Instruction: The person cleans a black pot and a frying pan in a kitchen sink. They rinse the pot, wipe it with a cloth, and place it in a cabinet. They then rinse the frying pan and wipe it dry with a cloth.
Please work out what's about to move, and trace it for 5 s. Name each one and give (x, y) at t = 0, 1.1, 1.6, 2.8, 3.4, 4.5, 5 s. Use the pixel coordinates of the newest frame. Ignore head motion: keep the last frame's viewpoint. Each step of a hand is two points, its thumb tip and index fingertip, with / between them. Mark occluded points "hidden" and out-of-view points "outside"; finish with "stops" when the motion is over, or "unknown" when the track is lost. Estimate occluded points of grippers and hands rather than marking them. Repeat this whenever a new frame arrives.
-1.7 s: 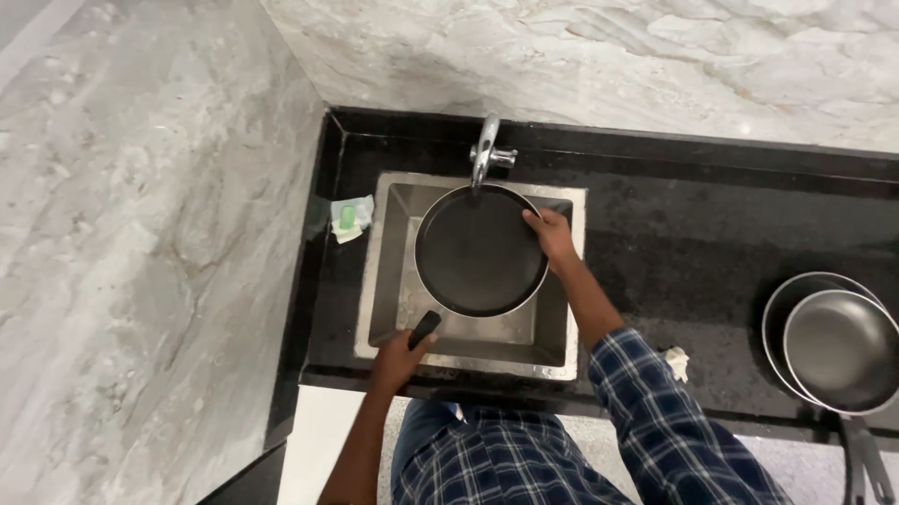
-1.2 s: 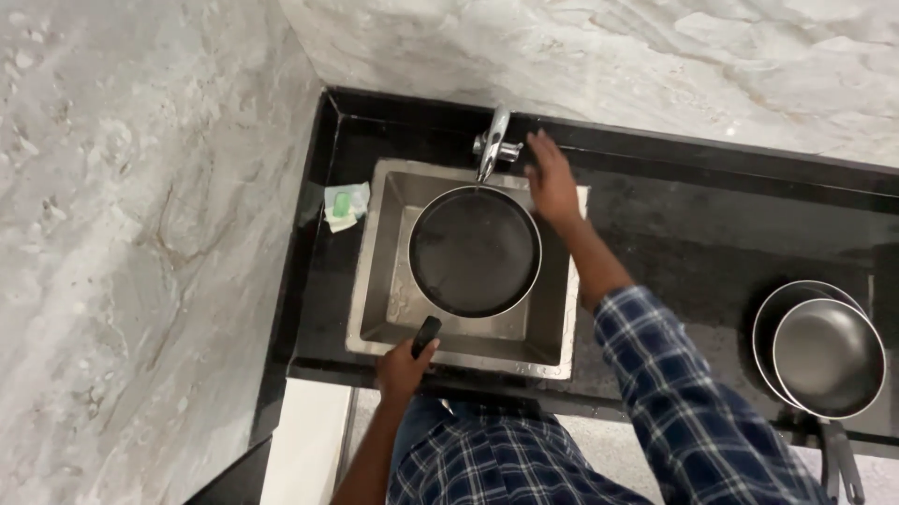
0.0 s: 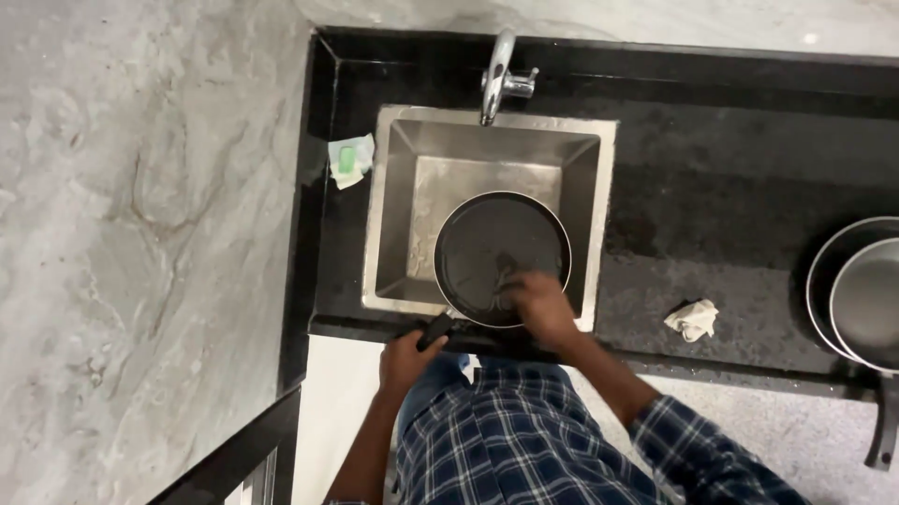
red frying pan with black interior: (501, 260) (512, 274) (507, 272) (507, 276) (506, 268) (511, 271) (549, 271)
left hand: (445, 339)/(425, 344) (442, 352)/(423, 353) (436, 349)/(417, 351) (433, 347)/(413, 353) (426, 340)/(417, 352) (428, 337)/(418, 349) (461, 335)/(450, 346)
right hand: (520, 303)/(508, 295) (492, 345)/(487, 298) (530, 270)/(521, 238) (532, 288)/(546, 257) (450, 299)/(442, 268) (480, 331)/(473, 300) (570, 313)/(616, 291)

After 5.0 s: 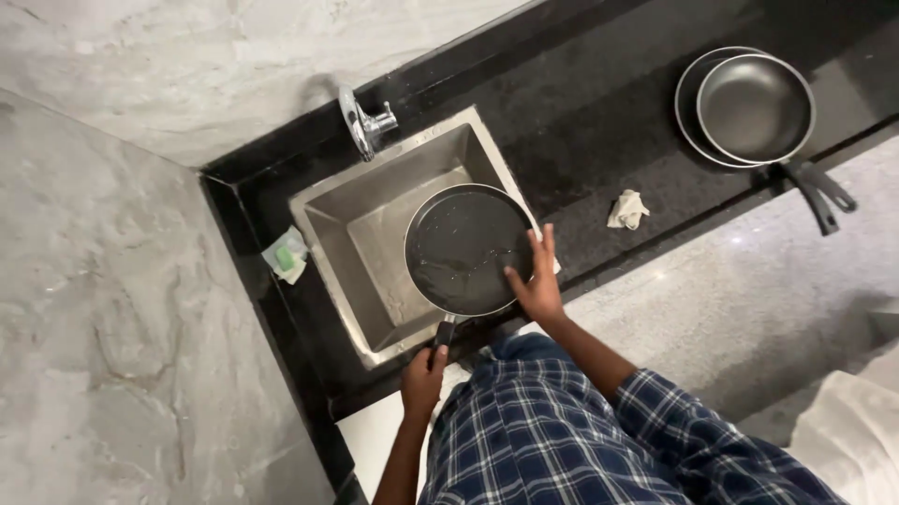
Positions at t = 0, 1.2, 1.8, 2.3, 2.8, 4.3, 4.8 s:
red frying pan with black interior: (471, 250) (455, 233) (461, 217) (507, 238) (511, 247) (580, 230) (619, 225)
crumpled white cloth: (628, 210) (628, 210) (607, 209) (569, 203) (560, 187) (678, 236) (567, 276)
left hand: (440, 346)/(440, 361) (422, 324)/(432, 351) (447, 318)/(460, 349) (451, 327)/(454, 342) (468, 318)/(465, 324) (523, 303)/(519, 333) (568, 313)/(564, 336)
right hand: (505, 270)/(523, 231) (592, 215)/(593, 192) (631, 203)/(628, 193) (572, 181)/(552, 183) (539, 186)/(548, 158) (701, 238)/(717, 223) (604, 293)/(594, 272)

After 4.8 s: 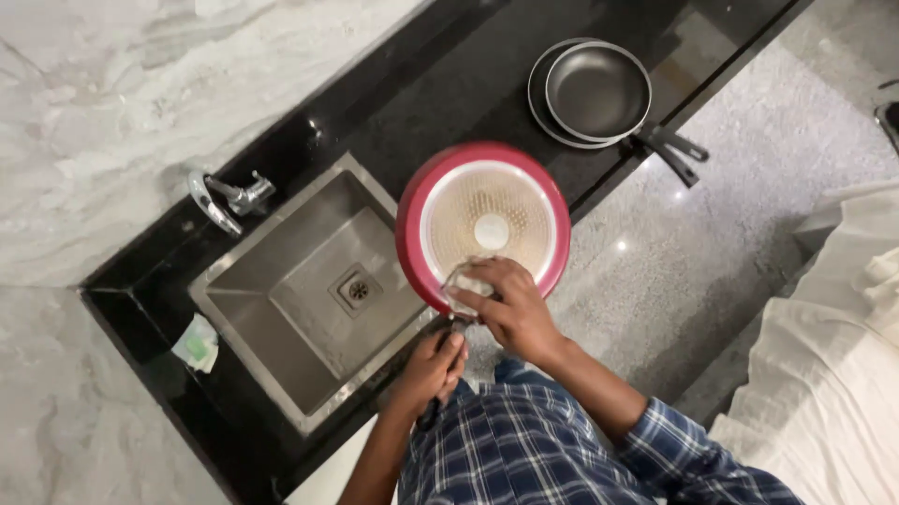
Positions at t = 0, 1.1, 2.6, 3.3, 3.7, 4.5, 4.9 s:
red frying pan with black interior: (483, 229) (477, 234) (442, 253) (416, 249) (407, 250) (362, 222) (395, 215)
crumpled white cloth: (468, 285) (587, 161) (480, 152) (432, 178) (451, 231) (476, 230) (480, 274)
left hand: (458, 332)/(463, 355) (463, 338)/(456, 315) (434, 307)/(433, 317) (379, 292)/(384, 285) (355, 297)/(365, 281) (297, 263)/(306, 239) (304, 220)/(317, 200)
right hand: (473, 308)/(452, 293) (565, 152)/(561, 159) (483, 176)/(476, 144) (449, 216)/(437, 187) (464, 251)/(445, 250) (480, 228)/(473, 210) (464, 291)/(460, 245)

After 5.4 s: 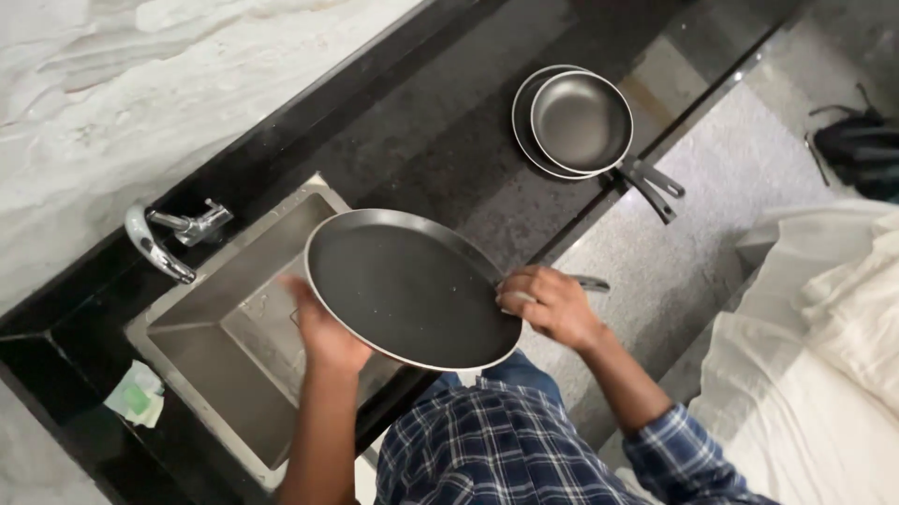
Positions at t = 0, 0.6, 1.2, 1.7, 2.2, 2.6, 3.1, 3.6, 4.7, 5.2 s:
red frying pan with black interior: (413, 289) (420, 267) (446, 194) (440, 185) (454, 228) (489, 262) (493, 265) (495, 265) (503, 273) (500, 271)
crumpled white cloth: (514, 299) (549, 268) (515, 296) (506, 287) (562, 283) (493, 301) (468, 231) (529, 283) (516, 291) (460, 282)
left hand: (293, 276)/(338, 234) (358, 298)/(338, 243) (308, 191)/(313, 175) (488, 258)/(497, 258) (444, 297)/(449, 309) (465, 327)/(466, 341) (468, 331)/(465, 346) (470, 330)/(469, 341) (478, 338)/(476, 353) (475, 339)/(474, 351)
right hand: (517, 309)/(501, 299) (538, 273)/(535, 253) (492, 303)/(508, 281) (490, 295)/(502, 265) (552, 292)/(563, 265) (505, 315)/(491, 299) (474, 240)/(464, 223) (528, 289)/(531, 269) (528, 295)/(517, 298) (475, 289)/(458, 291)

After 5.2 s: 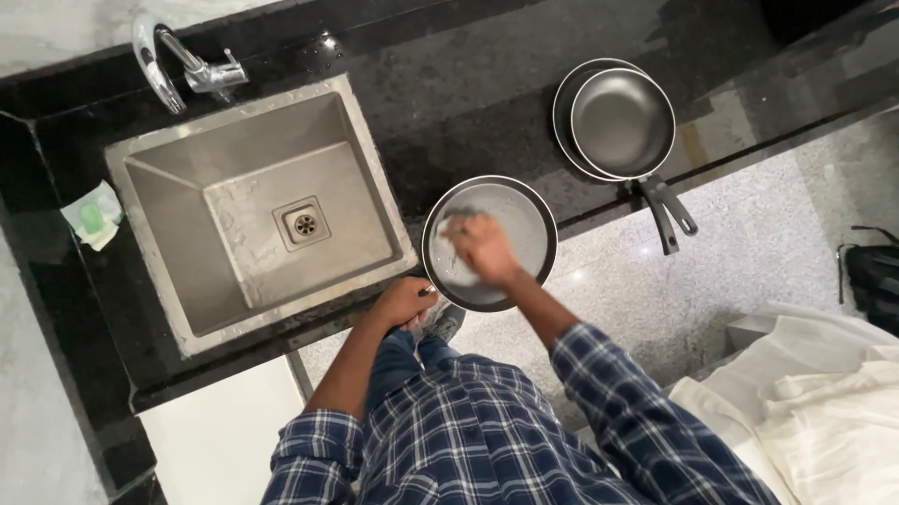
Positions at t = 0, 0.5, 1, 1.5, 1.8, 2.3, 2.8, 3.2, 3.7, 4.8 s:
red frying pan with black interior: (490, 243) (492, 248) (495, 244) (493, 243) (492, 248) (493, 248) (492, 253) (492, 256) (492, 261) (507, 208)
crumpled white cloth: (449, 229) (529, 240) (476, 270) (486, 237) (518, 260) (501, 262) (481, 249) (510, 274) (518, 217) (489, 292)
left hand: (437, 295)/(430, 306) (438, 295)/(434, 307) (440, 294)/(433, 306) (440, 294)/(430, 307) (437, 297)/(428, 309) (437, 300)/(432, 306) (438, 304)/(428, 314) (435, 306)/(422, 316) (433, 308)/(424, 313) (437, 263)/(427, 269)
right hand: (460, 243)/(443, 235) (538, 247)/(539, 237) (479, 279)/(484, 270) (471, 261)/(467, 248) (523, 280)/(507, 263) (496, 269)/(502, 253) (477, 266)/(481, 238) (512, 290)/(501, 278) (525, 226)/(518, 208) (500, 310)/(491, 299)

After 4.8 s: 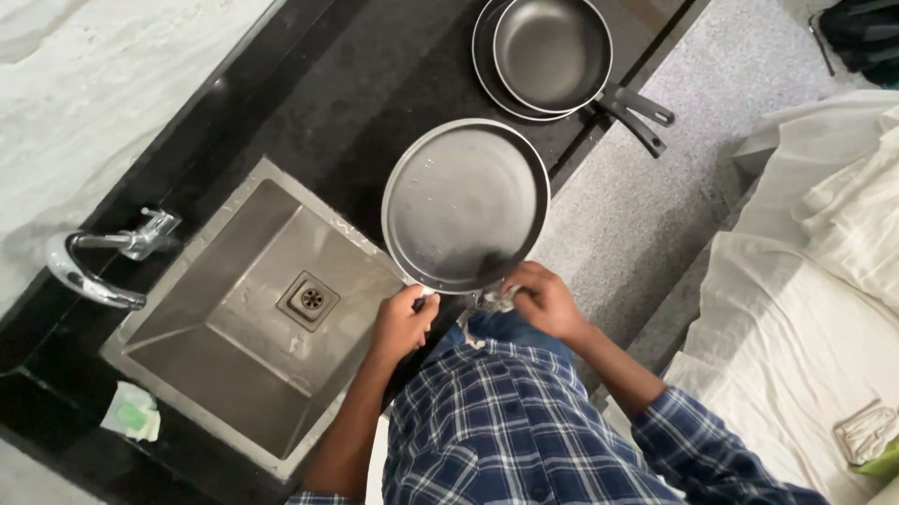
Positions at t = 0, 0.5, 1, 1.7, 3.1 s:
red frying pan with black interior: (466, 206) (459, 169) (396, 196) (286, 237) (550, 210)
crumpled white cloth: (499, 296) (475, 285) (454, 284) (447, 244) (449, 194)
left hand: (439, 297)/(434, 307) (459, 284)/(457, 291) (313, 216)/(316, 199) (231, 288)/(210, 271) (490, 206)/(489, 209)
right hand: (518, 301)/(505, 297) (475, 248)/(469, 236) (441, 250)/(436, 238) (442, 275)/(444, 242) (674, 248)/(657, 263)

